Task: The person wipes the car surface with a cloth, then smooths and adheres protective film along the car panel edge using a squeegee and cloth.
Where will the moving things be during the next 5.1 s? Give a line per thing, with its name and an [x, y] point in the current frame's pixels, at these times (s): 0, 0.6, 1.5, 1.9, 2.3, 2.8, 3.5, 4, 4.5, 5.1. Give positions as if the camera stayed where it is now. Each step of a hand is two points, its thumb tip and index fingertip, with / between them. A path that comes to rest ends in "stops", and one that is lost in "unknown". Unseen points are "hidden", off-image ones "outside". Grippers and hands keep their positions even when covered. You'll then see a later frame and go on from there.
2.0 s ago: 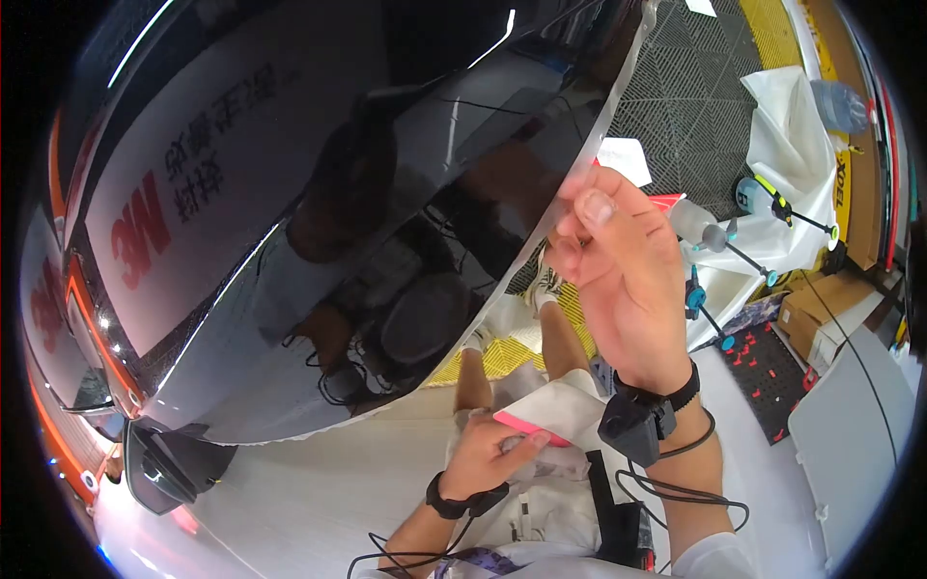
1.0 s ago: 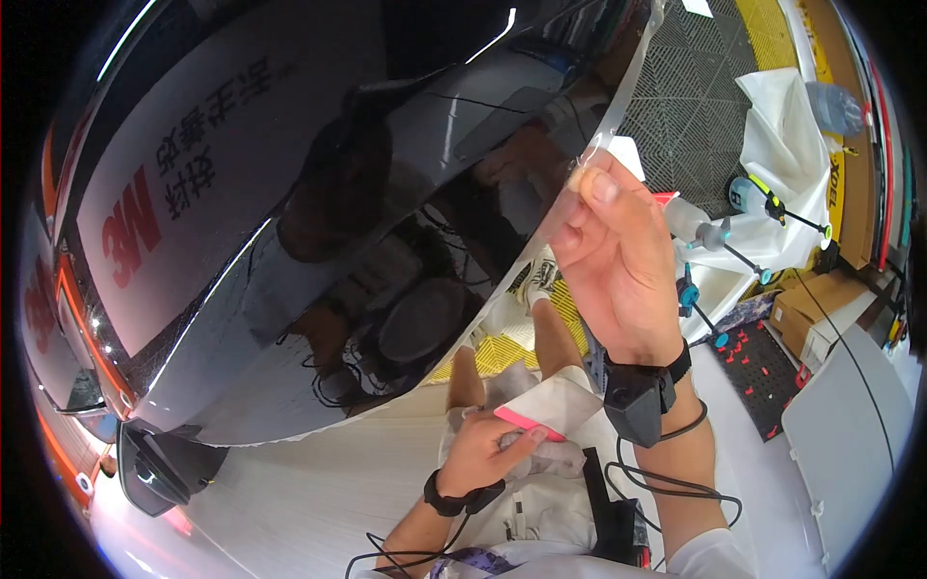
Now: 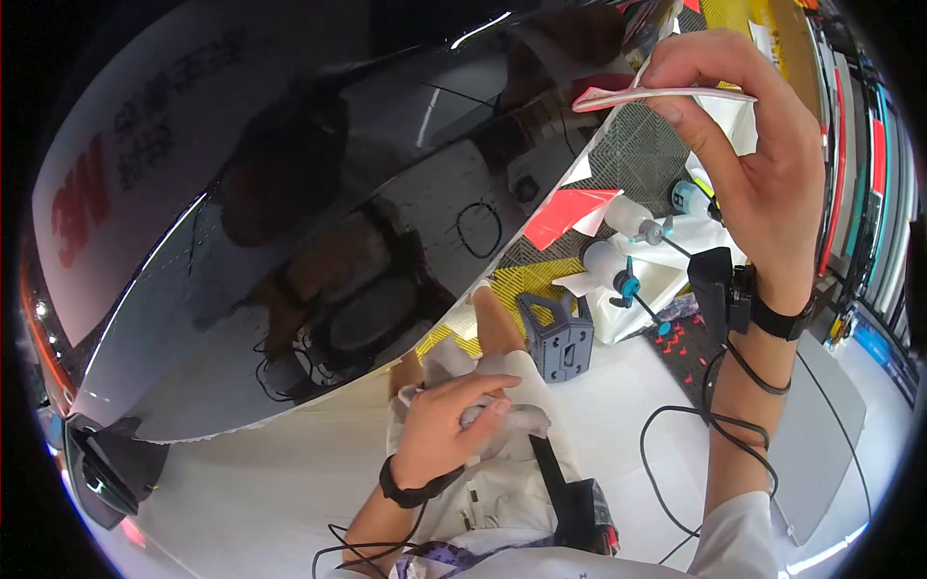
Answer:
white squeegee with pink edge: [659, 96] [641, 128] [679, 131] [589, 264] [412, 457] [592, 255] [554, 299] [431, 336] [212, 421] [314, 490]
gray cloth: [490, 410] [482, 413] [467, 409] [471, 415] [461, 423] [449, 432] [452, 447] [439, 457] [382, 468] [365, 492]
left hand: [501, 405]/[511, 382] [484, 402]/[495, 381] [478, 412]/[489, 393] [486, 419]/[496, 397] [469, 417]/[470, 392] [466, 429]/[474, 407] [469, 442]/[482, 426] [447, 445]/[462, 427] [395, 464]/[405, 449] [350, 462]/[362, 450]
right hand: [666, 106]/[666, 82] [645, 131]/[642, 106] [670, 141]/[664, 97] [591, 282]/[590, 222] [448, 437]/[416, 415] [558, 269]/[590, 224] [504, 310]/[531, 265] [394, 353]/[436, 294] [220, 433]/[203, 411] [319, 500]/[305, 476]

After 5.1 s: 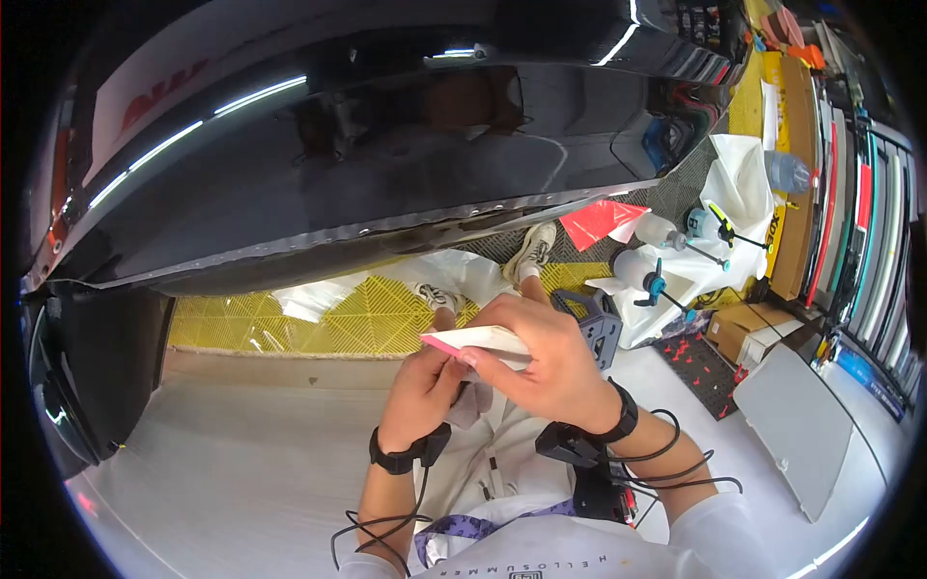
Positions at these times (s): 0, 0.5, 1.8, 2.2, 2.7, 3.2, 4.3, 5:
white squeegee with pink edge: [475, 343] [472, 373] [785, 112] [758, 84] [760, 78] [759, 79] [772, 102] [763, 60]
gray cloth: [468, 401] [439, 404] hidden [708, 270] [729, 237] [720, 238] hidden hidden
left hand: [461, 361]/[472, 351] [418, 360]/[441, 346] [693, 276]/[693, 259] [701, 250]/[696, 242] [723, 220]/[715, 217] [711, 222]/[707, 218] [713, 234]/[707, 231] [719, 228]/[712, 226]
right hand: [475, 358]/[470, 323] [484, 383]/[456, 351] [779, 134]/[792, 99] [752, 102]/[762, 76] [752, 89]/[759, 67] [753, 89]/[758, 68] [771, 105]/[767, 90] [758, 73]/[765, 51]

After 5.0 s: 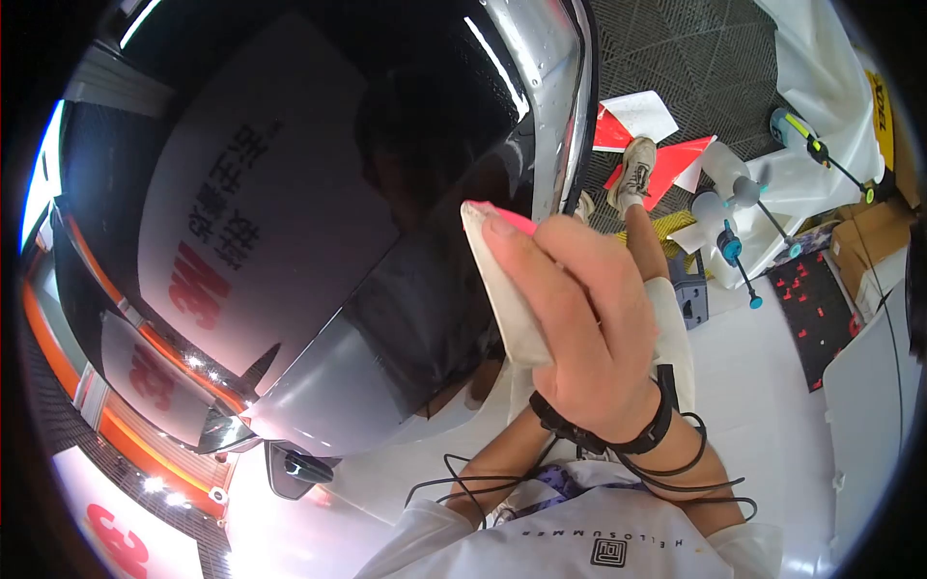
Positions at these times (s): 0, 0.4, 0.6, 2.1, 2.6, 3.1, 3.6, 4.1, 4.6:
white squeegee with pink edge: [503, 282] [552, 211] [579, 280] [545, 270] [477, 119] [338, 150] outside [230, 60] hidden
left hand: [646, 353]/[653, 334] [651, 350]/[658, 332] [649, 347]/[657, 329] [647, 357]/[655, 329] [659, 350]/[667, 321] [732, 298]/[758, 265] [737, 312]/[736, 252] [735, 268]/[721, 188] [783, 199]/[761, 195]
right hand: [528, 284]/[509, 222] [577, 235]/[555, 159] [583, 291]/[576, 227] [589, 286]/[560, 216] [550, 143]/[438, 50] [412, 156]/[307, 79] outside [287, 41]/[206, 17] unknown

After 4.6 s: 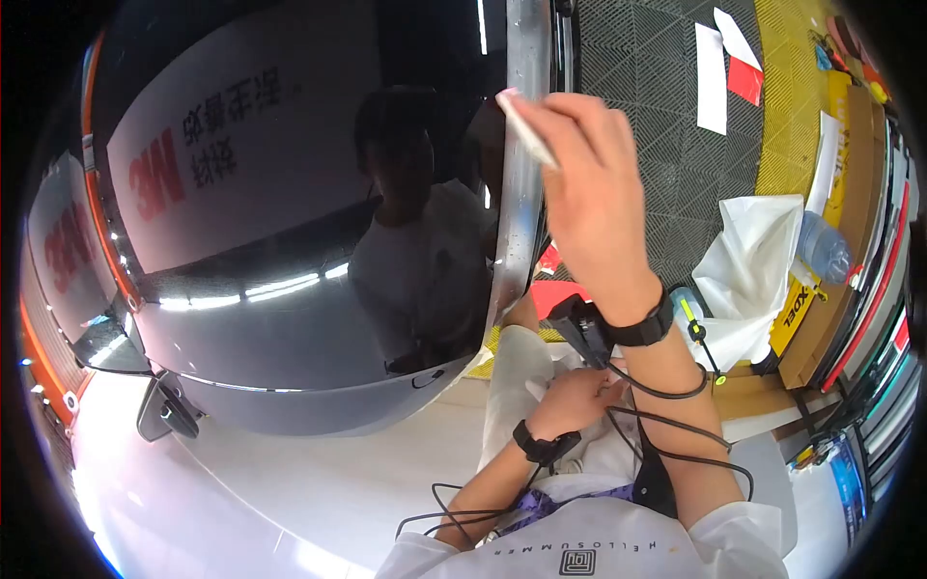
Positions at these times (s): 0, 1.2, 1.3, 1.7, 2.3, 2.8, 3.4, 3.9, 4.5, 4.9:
white squeegee with pink edge: [527, 130] [480, 229] [481, 194] [480, 33] [471, 33] hidden outside outside hidden hidden
left hand: [614, 392]/[607, 384] [632, 360]/[639, 333] [625, 360]/[630, 329] [660, 334]/[660, 302] [711, 234]/[715, 216] [718, 161]/[711, 156] [710, 126]/[696, 121] [701, 116]/[689, 105] [747, 22]/[732, 19] outside
right hand: [556, 166]/[528, 101] [509, 251]/[490, 200] [511, 216]/[493, 161] [507, 42]/outside [506, 45]/outside unknown

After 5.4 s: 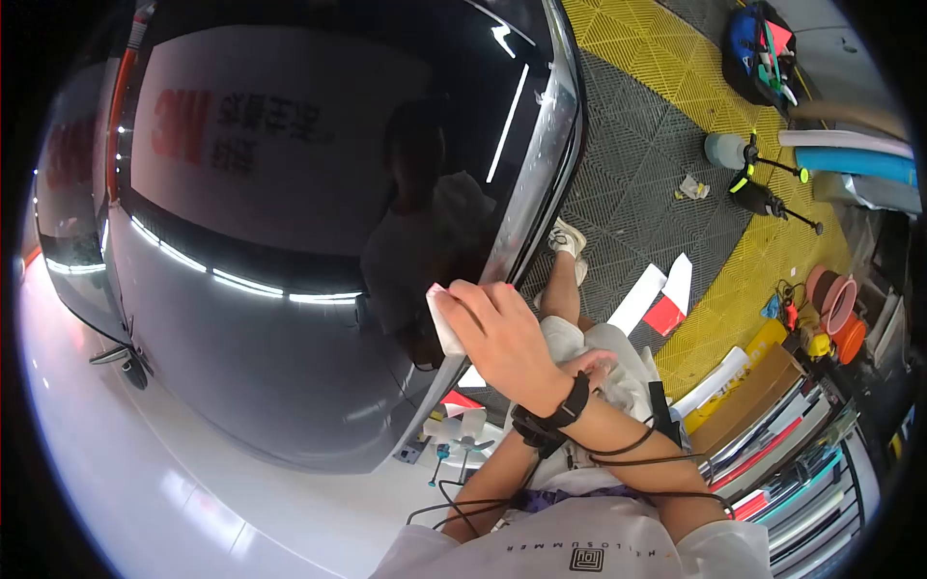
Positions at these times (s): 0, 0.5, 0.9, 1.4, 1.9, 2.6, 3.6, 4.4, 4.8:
white squeegee with pink edge: [445, 321] [505, 146] [522, 112] [542, 84] [563, 59] outside [497, 85] [508, 82] [491, 76]
gray cloth: hidden [639, 325] [653, 301] [660, 306] [671, 293] [652, 222] [574, 131] [563, 118] [562, 128]
left hand: [605, 373]/[613, 361] [638, 301]/[642, 289] [648, 274]/[650, 266] [654, 275]/[657, 265] [664, 268]/[669, 257] [641, 171]/[649, 175] [541, 123]/[519, 105] [527, 114]/[525, 103] [534, 118]/[522, 111]
right hand: [466, 326]/[446, 288] [523, 162]/[520, 115] [534, 130]/[535, 82] [551, 119]/[553, 52] [565, 78]/[565, 40] outside [505, 95]/[481, 86] [515, 75]/[492, 84] [506, 76]/[478, 81]

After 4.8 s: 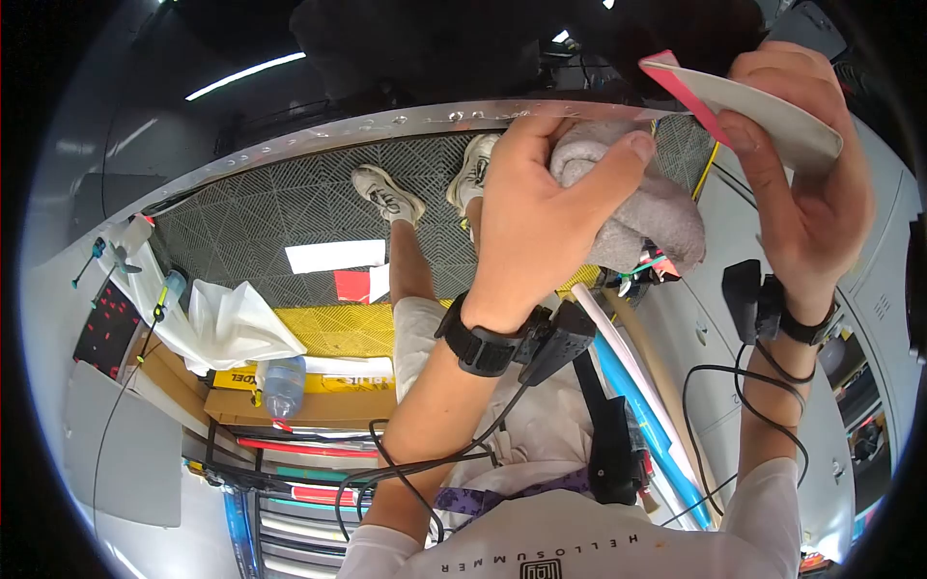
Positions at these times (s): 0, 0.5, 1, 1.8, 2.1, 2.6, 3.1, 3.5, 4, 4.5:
white squeegee with pink edge: [742, 110] [672, 117] [801, 130] [737, 115] [803, 123] [731, 235] [813, 95] [850, 156] [858, 87] [836, 87]
gray cloth: [633, 195] [604, 190] [607, 191] [562, 300] [575, 297] [594, 288] [608, 321] [727, 275] [787, 167] [811, 161]
left hand: [645, 151]/[630, 114] [614, 142]/[606, 121] [625, 157]/[599, 111] [571, 279]/[580, 258] [557, 251]/[565, 225] [562, 240]/[588, 240] [601, 280]/[601, 255] [725, 230]/[719, 268] [790, 133]/[763, 82] [809, 130]/[773, 67]
right hand: [730, 127]/[739, 90] [677, 123]/[670, 96] [792, 138]/[813, 108] [724, 108]/[741, 100] [798, 114]/[796, 109] [727, 242]/[735, 220] [818, 101]/[810, 99] [858, 158]/[855, 148] unknown

